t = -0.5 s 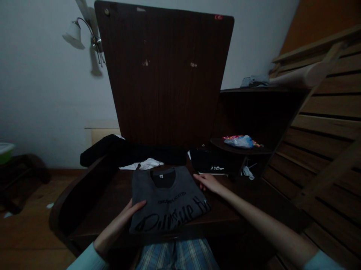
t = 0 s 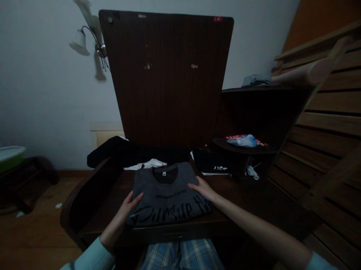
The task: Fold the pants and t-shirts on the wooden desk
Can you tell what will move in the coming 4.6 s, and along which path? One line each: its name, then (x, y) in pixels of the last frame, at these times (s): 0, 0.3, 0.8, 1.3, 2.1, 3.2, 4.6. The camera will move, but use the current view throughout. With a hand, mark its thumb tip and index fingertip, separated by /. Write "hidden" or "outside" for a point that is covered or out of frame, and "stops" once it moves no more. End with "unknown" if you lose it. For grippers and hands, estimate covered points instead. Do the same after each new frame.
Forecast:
gray t-shirt with black lettering: (169, 194) (168, 196) (168, 197) (168, 197) (213, 150) (208, 158) (214, 159)
left hand: (146, 193)/(143, 190) (141, 200)/(138, 202) (140, 215)/(133, 218) (148, 198)/(145, 186) (190, 158)/(196, 152) (200, 172)/(205, 164) (142, 159)/(142, 159)
right hand: (188, 186)/(188, 181) (195, 188)/(199, 189) (196, 188)/(198, 189) (187, 192)/(188, 175) (228, 150)/(223, 143) (216, 156)/(221, 158) (159, 190)/(159, 192)

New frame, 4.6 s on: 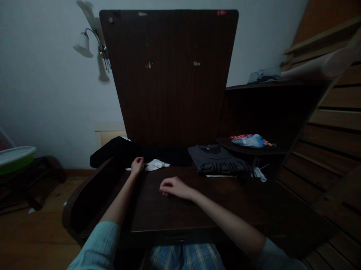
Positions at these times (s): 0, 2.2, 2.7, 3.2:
black t-shirt with pink lettering: (140, 153) (143, 153) (147, 169) (151, 189)
right hand: (159, 192)/(160, 193) (190, 157)/(186, 153) unknown

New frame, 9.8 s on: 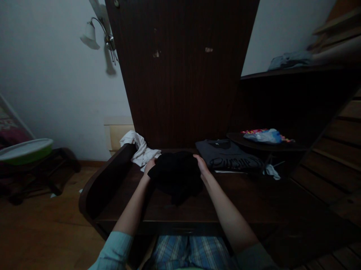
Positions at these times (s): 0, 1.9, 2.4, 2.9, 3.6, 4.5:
black t-shirt with pink lettering: (176, 175) (184, 201) (183, 205) (179, 203) (192, 196) (192, 201)
right hand: (193, 155)/(191, 156) (194, 160)/(185, 155) (182, 183)/(179, 177) (193, 161)/(195, 162) (200, 165)/(199, 164) (189, 133)/(190, 132)

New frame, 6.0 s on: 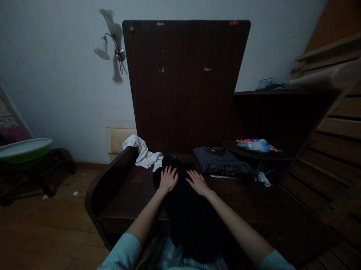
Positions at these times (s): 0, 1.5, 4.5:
black t-shirt with pink lettering: (191, 206) (189, 187) (194, 214)
left hand: (177, 174)/(176, 168) (175, 176)/(179, 173) (148, 176)/(147, 169)
right hand: (186, 179)/(187, 171) (192, 143)/(193, 144) unknown

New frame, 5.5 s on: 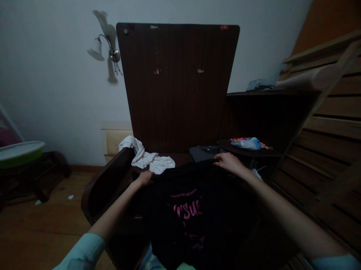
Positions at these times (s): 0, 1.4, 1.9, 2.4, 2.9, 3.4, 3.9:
black t-shirt with pink lettering: (192, 212) (187, 174) (184, 140) (186, 166) (176, 201) (172, 203) (173, 202)
left hand: (151, 182)/(154, 178) (160, 120)/(160, 110) (82, 61)/(64, 52) (94, 87)/(89, 88) (148, 150)/(147, 149) (151, 177)/(149, 179) (133, 174)/(128, 178)
right hand: (215, 163)/(213, 161) (200, 127)/(195, 125) (249, 96)/(255, 84) (278, 76)/(273, 78) (207, 145)/(208, 146) (180, 188)/(178, 176) (190, 210)/(184, 196)

